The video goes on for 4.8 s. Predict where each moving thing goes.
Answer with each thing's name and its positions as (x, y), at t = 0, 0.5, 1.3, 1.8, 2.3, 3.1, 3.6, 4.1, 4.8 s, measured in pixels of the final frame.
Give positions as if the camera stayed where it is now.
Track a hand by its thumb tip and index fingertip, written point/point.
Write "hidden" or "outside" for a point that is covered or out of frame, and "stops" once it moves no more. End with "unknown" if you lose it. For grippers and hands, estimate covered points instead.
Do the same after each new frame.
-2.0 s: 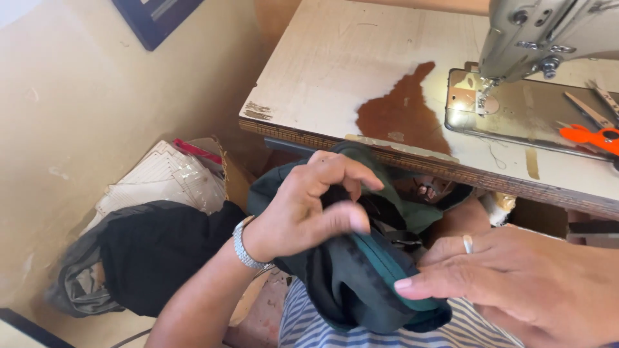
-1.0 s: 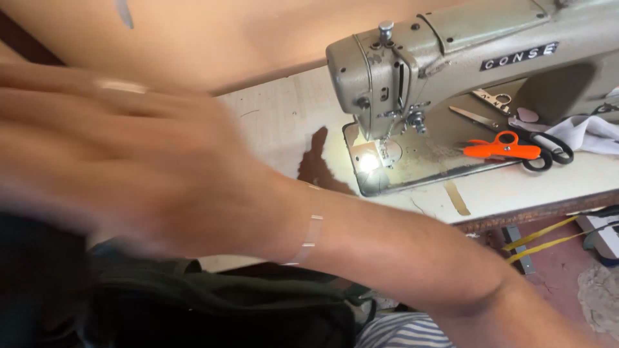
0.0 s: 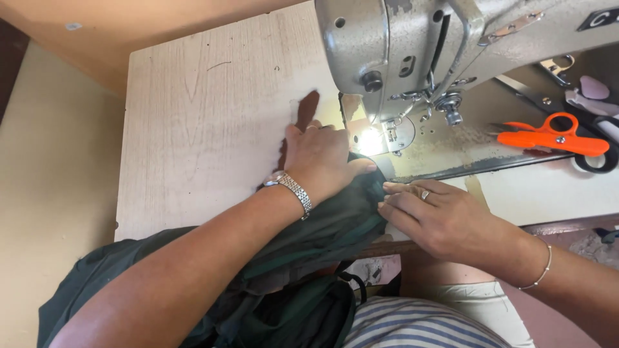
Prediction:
dark green zippered garment: (266, 271) (293, 239) (278, 229) (270, 224) (247, 228) (260, 240) (251, 224) (256, 222) (251, 222)
left hand: (377, 166)/(345, 155) (370, 133)/(366, 136) (353, 111)/(358, 117) (361, 107)/(358, 112) (394, 198)/(381, 189) (400, 180)/(392, 164) (387, 169)/(381, 155) (386, 172)/(378, 156) (389, 166)/(383, 154)
right hand: (393, 211)/(383, 206) (423, 166)/(402, 172) (418, 154)/(397, 155) (414, 154)/(396, 156) (408, 162)/(406, 162) (422, 142)/(422, 139) (413, 166)/(426, 146) (445, 134)/(450, 122) (417, 145)/(424, 142)

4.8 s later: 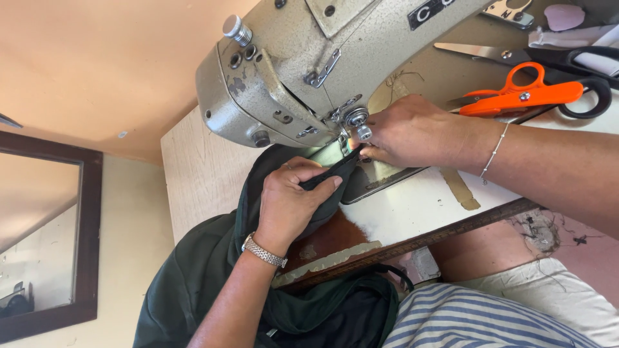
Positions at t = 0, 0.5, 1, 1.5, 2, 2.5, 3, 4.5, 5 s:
dark green zippered garment: (224, 261) (224, 259) (224, 262) (226, 263) (237, 260) (237, 247) (235, 239) (232, 238) (231, 241)
left hand: (334, 180)/(330, 169) (335, 182)/(333, 172) (340, 185)/(337, 176) (348, 187)/(348, 183) (355, 213)/(344, 201) (357, 210)/(347, 172) (356, 204)/(340, 172) (358, 205)/(350, 158) (360, 206)/(350, 160)
right hand: (363, 149)/(375, 141) (366, 147)/(363, 144) (364, 152)/(363, 147) (365, 168)/(366, 159) (362, 179)/(383, 177) (362, 175)/(359, 169) (364, 169)/(370, 167) unknown

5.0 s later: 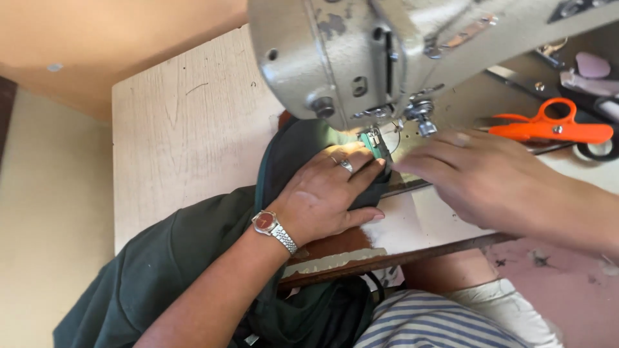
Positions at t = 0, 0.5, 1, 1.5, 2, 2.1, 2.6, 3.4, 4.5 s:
dark green zippered garment: (218, 237) (247, 253) (252, 242) (249, 238) (246, 237) (245, 238) (242, 239) (241, 240) (221, 226)
left hand: (381, 217)/(380, 163) (382, 194)/(375, 187) (387, 184)/(369, 162) (378, 178)/(368, 158) (381, 178)/(374, 160) (381, 179)/(374, 161) (379, 180)/(374, 162) (377, 179)/(382, 165) (373, 205)/(372, 181)
right hand: (445, 179)/(409, 165) (414, 153)/(386, 149) (407, 153)/(410, 149) (404, 162)/(408, 151) (406, 163)/(399, 151) (406, 162)/(397, 151) (403, 161)/(402, 155) (403, 161)/(403, 158) (394, 176)/(407, 171)

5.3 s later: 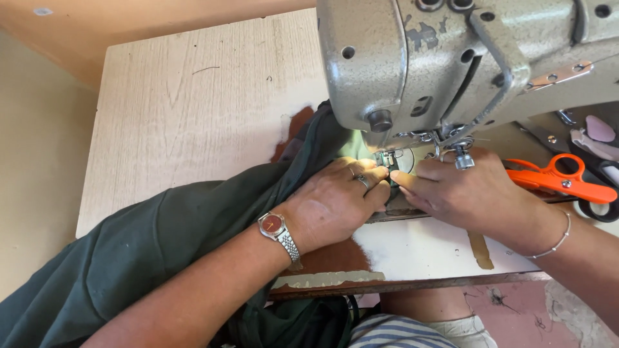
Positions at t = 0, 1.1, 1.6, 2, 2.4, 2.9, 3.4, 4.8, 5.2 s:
dark green zippered garment: (218, 222) (200, 256) (231, 292) (222, 269) (250, 264) (267, 247) (292, 253) (285, 246) (287, 247)
left hand: (376, 195)/(373, 196) (358, 204)/(353, 185) (330, 176)/(326, 178) (370, 218)/(368, 200) (399, 215)/(412, 203) (398, 199)/(394, 181) (423, 210)/(432, 204) (403, 197)/(402, 188) (402, 197)/(406, 186)
right hand: (405, 179)/(411, 182) (412, 186)/(430, 189) (414, 185)/(436, 191) (415, 190)/(438, 193) (420, 188)/(443, 190) (423, 186)/(443, 191) (428, 188)/(445, 190) (425, 180)/(416, 178) (428, 185)/(420, 183)

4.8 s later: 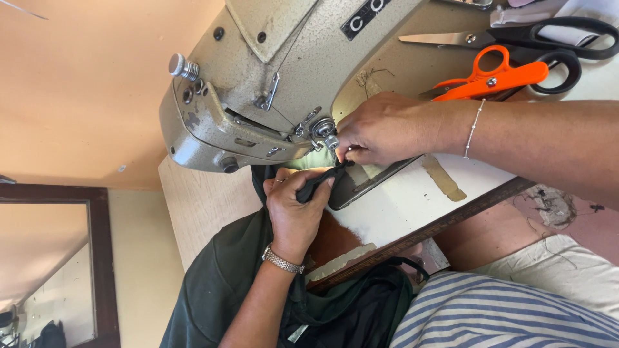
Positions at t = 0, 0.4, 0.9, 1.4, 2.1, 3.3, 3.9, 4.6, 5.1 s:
dark green zippered garment: (247, 261) (245, 262) (243, 264) (243, 265) (241, 267) (231, 281) (217, 287) (220, 278) (223, 286)
orange thread snips: (490, 82) (490, 82) (490, 82) (490, 82) (490, 82) (468, 85) (426, 166) (360, 206) (385, 178)
left hand: (334, 179)/(327, 174) (333, 179)/(327, 171) (330, 181)/(326, 170) (331, 181)/(328, 171) (331, 179)/(328, 174) (317, 185)/(330, 176) (280, 183)/(320, 176) (315, 184)/(320, 172) (310, 213)/(319, 207)
right hand: (350, 154)/(346, 155) (348, 159)/(345, 160) (346, 158)/(345, 156) (352, 162)/(345, 159) (349, 167)/(345, 166) (451, 97)/(430, 86) (402, 195)/(388, 151) (334, 214)/(333, 193) (371, 192)/(342, 171)

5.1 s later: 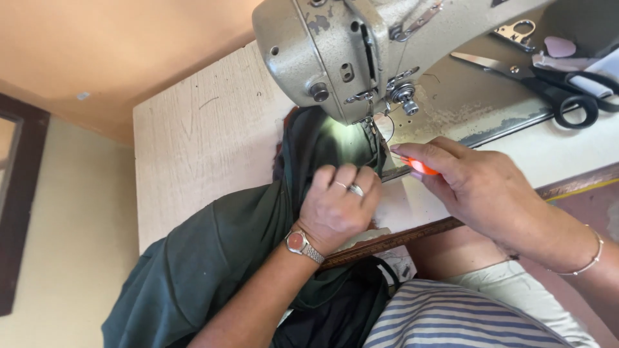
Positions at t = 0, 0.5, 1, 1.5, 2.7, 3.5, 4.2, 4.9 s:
dark green zippered garment: (247, 237) (256, 238) (257, 245) (256, 243) (248, 246) (250, 243) (256, 241) (263, 237)
orange thread snips: (427, 168) (416, 152) (414, 153) (416, 150) (474, 119) (474, 119) (459, 125) (469, 117)
left hand: (364, 178)/(371, 176) (377, 178)/(376, 177) (372, 211)/(379, 175) (377, 219)/(378, 176) (369, 194)/(373, 183) (380, 183)/(380, 185) (378, 162)/(377, 172) (384, 168)/(380, 167)
right hand: (422, 175)/(401, 148) (405, 155)/(397, 146) (397, 158)/(394, 149) (398, 156)/(393, 147) (396, 162)/(406, 166) (396, 180)/(390, 182) (488, 123)/(460, 112) (394, 152)/(389, 148)

